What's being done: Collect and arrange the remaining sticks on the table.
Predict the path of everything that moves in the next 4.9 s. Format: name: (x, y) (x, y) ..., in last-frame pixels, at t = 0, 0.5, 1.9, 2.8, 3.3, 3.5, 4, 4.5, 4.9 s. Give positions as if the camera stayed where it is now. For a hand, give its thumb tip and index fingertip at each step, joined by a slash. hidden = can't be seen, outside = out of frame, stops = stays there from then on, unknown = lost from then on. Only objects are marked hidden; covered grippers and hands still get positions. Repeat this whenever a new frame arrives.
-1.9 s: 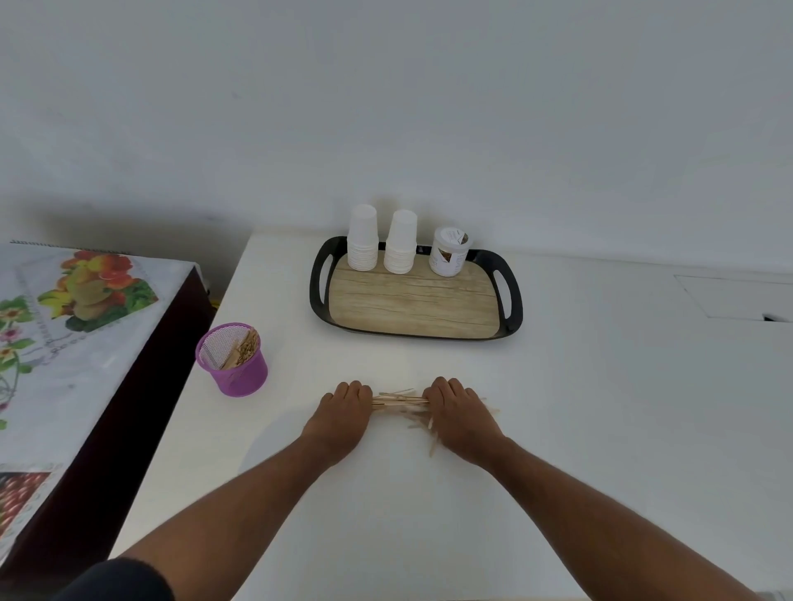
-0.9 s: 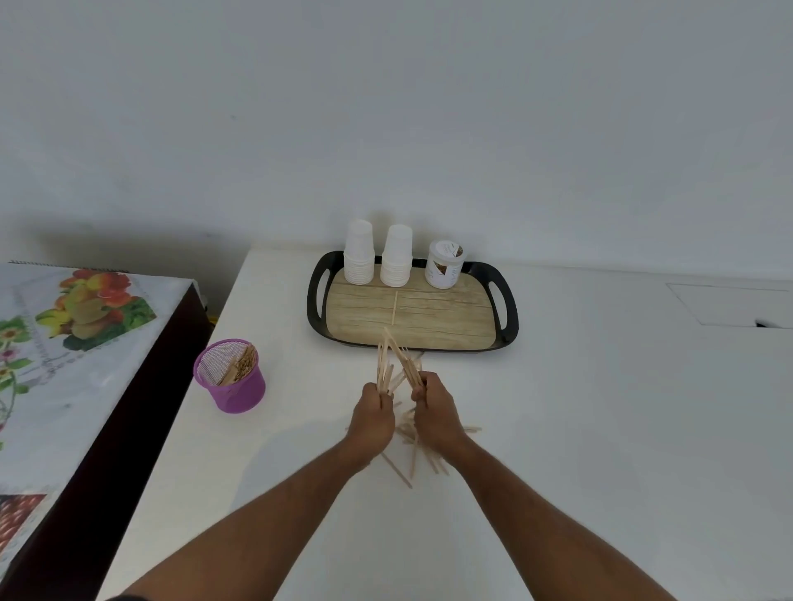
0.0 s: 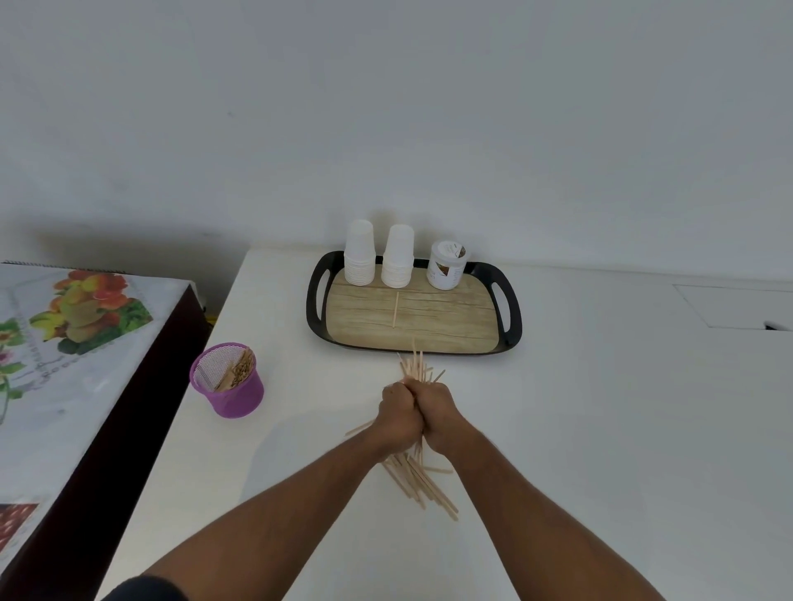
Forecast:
large bundle of wooden sticks: (416, 382) (421, 380) (432, 366) (403, 387) (415, 381) (410, 386) (418, 376) (405, 388) (407, 388)
left hand: (405, 399)/(409, 395) (414, 399)/(413, 396) (403, 405)/(420, 418) (384, 385)/(418, 383) (391, 376)/(425, 379) (395, 378)/(420, 374) (381, 374)/(409, 380) (387, 374)/(411, 383) (391, 369)/(412, 383)
right hand: (404, 382)/(394, 391) (416, 381)/(407, 395) (414, 361)/(408, 374) (409, 332)/(398, 351) (413, 329)/(408, 371) (422, 334)/(403, 366) (461, 332)/(409, 348) (421, 329)/(419, 373) (435, 340)/(427, 373)

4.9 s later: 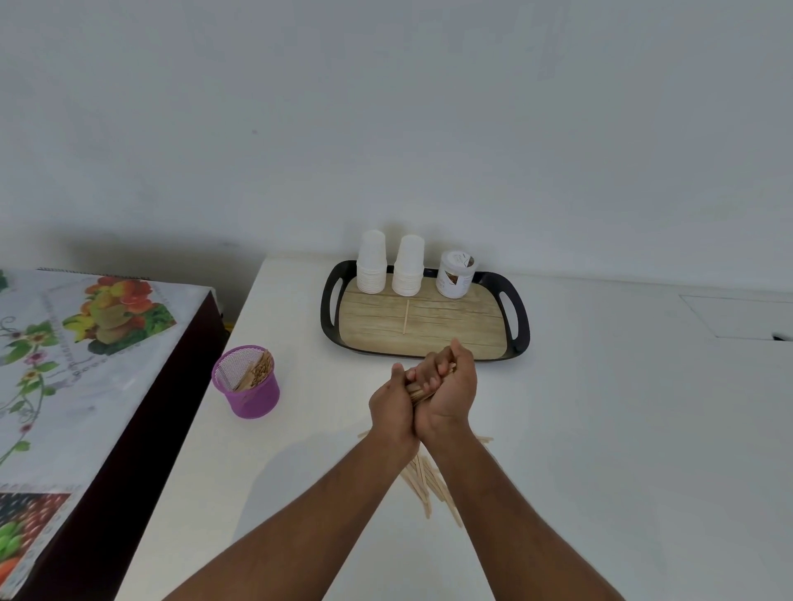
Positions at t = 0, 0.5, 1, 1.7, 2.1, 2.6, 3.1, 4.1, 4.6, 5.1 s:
large bundle of wooden sticks: (420, 389) (435, 371) (409, 366) (348, 381) (354, 384) (356, 388) (324, 394) (346, 418) (324, 418) (327, 418)
single wooden stick: (406, 316) (406, 316) (406, 316) (406, 316) (395, 315) (363, 393) hidden hidden hidden hidden
left hand: (403, 372)/(424, 385) (434, 373)/(429, 357) (408, 381)/(415, 382) (353, 380)/(363, 382) (361, 379)/(367, 382) (362, 374)/(373, 384) (328, 408)/(335, 408) (347, 436)/(358, 436) (334, 426)/(342, 428) (337, 429)/(345, 429)
right hand: (446, 343)/(439, 374) (477, 334)/(459, 370) (412, 319)/(400, 351) (400, 327)/(413, 338) (413, 332)/(416, 336) (370, 398)/(376, 408) (425, 391)/(430, 374) (417, 476)/(419, 436) (429, 452)/(433, 447) (456, 461)/(447, 455)

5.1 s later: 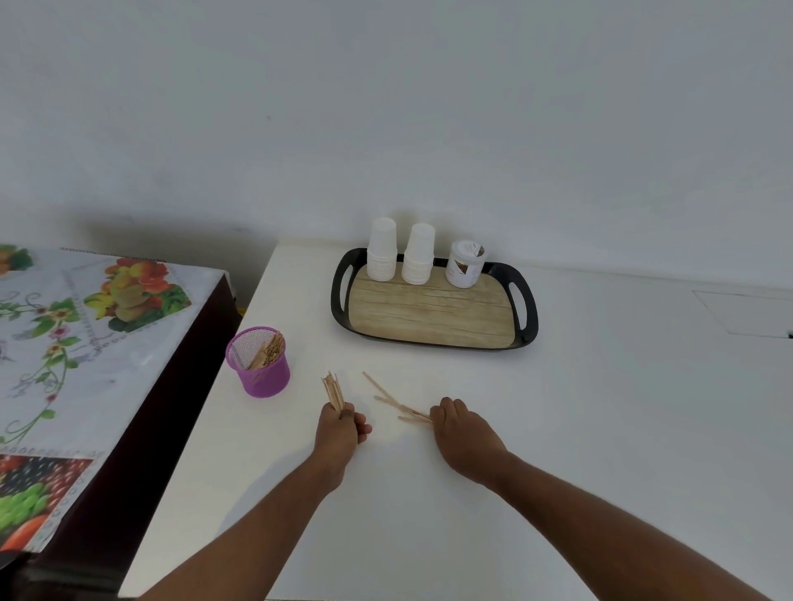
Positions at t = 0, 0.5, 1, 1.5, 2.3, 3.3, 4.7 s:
large bundle of wooden sticks: (336, 399) (357, 407) (390, 387) (379, 384) (384, 373) (414, 352) (411, 366)
left hand: (345, 410)/(353, 410) (365, 411)/(372, 410) (401, 392)/(410, 387) (391, 378)/(409, 381) (380, 352)/(386, 353) (452, 342)/(448, 338) (404, 309)/(425, 347)
right hand: (461, 445)/(452, 439) (448, 421)/(444, 415) (395, 393)/(399, 399) (390, 392)/(388, 388) (433, 379)/(411, 381) (427, 352)/(408, 337) (414, 362)/(386, 368)

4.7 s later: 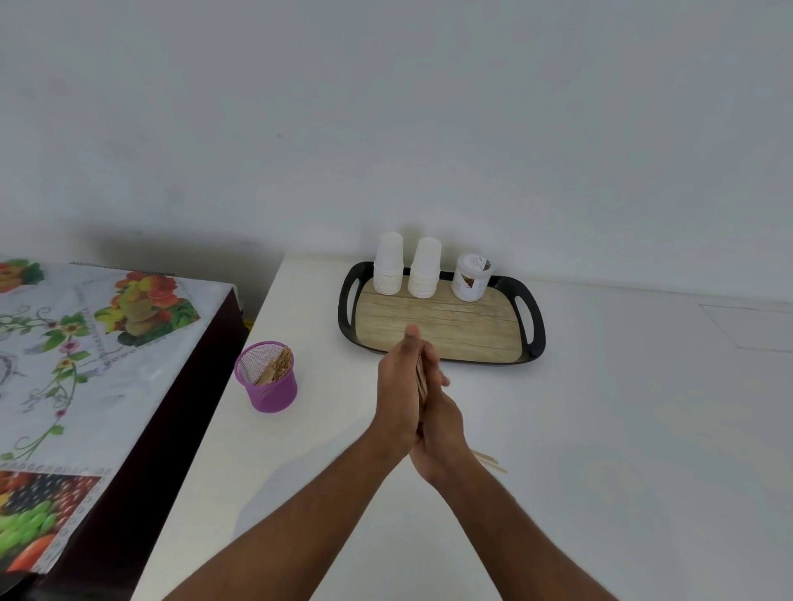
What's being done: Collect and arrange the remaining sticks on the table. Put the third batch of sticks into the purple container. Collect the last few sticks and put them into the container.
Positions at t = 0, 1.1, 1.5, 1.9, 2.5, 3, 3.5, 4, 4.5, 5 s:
large bundle of wooden sticks: (421, 383) (347, 390) (317, 381) (291, 349) (273, 379) hidden hidden hidden hidden hidden
small bundle of wooden sticks: (488, 462) (488, 462) (488, 462) (488, 462) (488, 462) (488, 462) (488, 462) (433, 448) (408, 456) (414, 455)
left hand: (415, 326)/(436, 365) (317, 345)/(343, 362) (282, 398)/(290, 405) (258, 424)/(241, 411) (284, 426)/(252, 386) (283, 428)/(250, 392) (275, 453)/(256, 419) (358, 494)/(337, 442) (394, 476)/(384, 417) (395, 462)/(392, 418)
right hand: (423, 378)/(396, 384) (363, 390)/(354, 385) (341, 383)/(338, 377) (310, 343)/(306, 333) (260, 371)/(260, 359) (302, 333)/(293, 331) (375, 414)/(385, 382) (460, 456)/(477, 427) (435, 461)/(436, 426) (418, 488)/(447, 436)

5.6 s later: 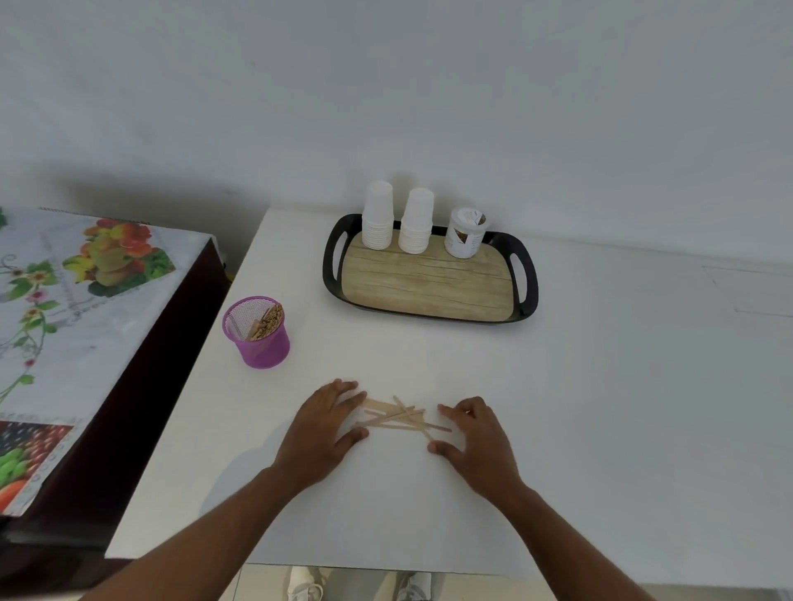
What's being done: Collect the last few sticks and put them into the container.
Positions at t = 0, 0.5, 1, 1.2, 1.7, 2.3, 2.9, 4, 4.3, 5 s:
small bundle of wooden sticks: (399, 418) (398, 417) (393, 421) (393, 415) (394, 405) (396, 404) (398, 408) (401, 402) (414, 376) (413, 395)
left hand: (366, 427)/(362, 391) (373, 420)/(378, 403) (383, 422)/(382, 416) (380, 413)/(378, 417) (385, 405)/(377, 413) (366, 418)/(372, 419) (388, 409)/(384, 397) (405, 401)/(403, 400) (407, 369)/(392, 342) (414, 398)/(423, 385)
right hand: (428, 444)/(441, 408) (423, 420)/(413, 399) (402, 420)/(404, 420) (412, 421)/(409, 419) (412, 412)/(413, 415) (416, 411)/(413, 418) (403, 418)/(405, 408) (413, 406)/(418, 412) (429, 388)/(425, 410) (412, 402)/(392, 403)

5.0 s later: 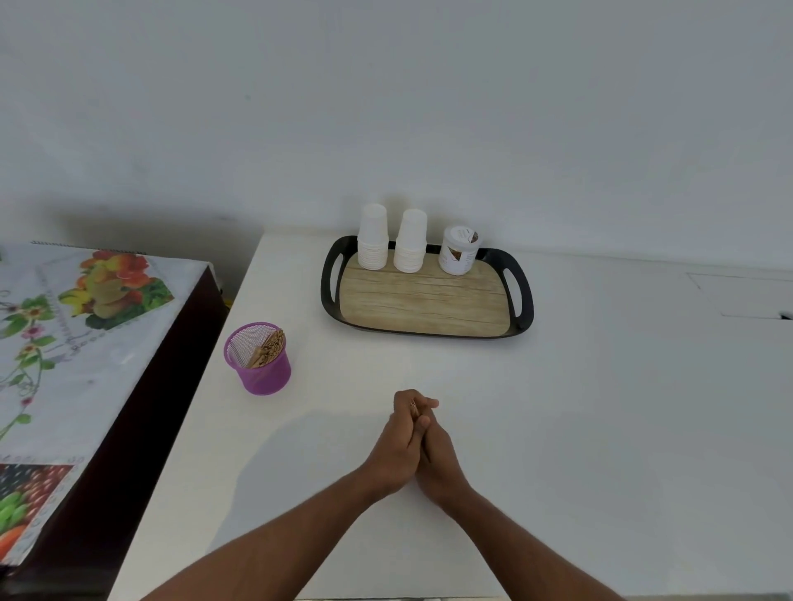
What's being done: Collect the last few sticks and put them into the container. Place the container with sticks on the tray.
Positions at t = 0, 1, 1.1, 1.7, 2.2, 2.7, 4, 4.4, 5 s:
purple mesh container: (259, 358) (259, 358) (259, 358) (259, 358) (259, 358) (252, 356) (405, 383) (404, 390) (410, 384)
small bundle of wooden sticks: (418, 415) (415, 415) (415, 413) (370, 378) (280, 323) (251, 352) hidden hidden hidden
left hand: (419, 418)/(428, 404) (412, 413)/(429, 404) (415, 408)/(430, 406) (369, 370)/(380, 372) (268, 392)/(219, 378) (283, 373)/(248, 336) (336, 409)/(324, 372) stops
right hand: (416, 422)/(397, 424) (396, 421)/(397, 402) (399, 417)/(395, 406) (389, 398)/(388, 390) (302, 319)/(297, 314) (253, 349)/(245, 334) (382, 404)/(424, 364) (382, 411)/(419, 369) (392, 422)/(439, 365)

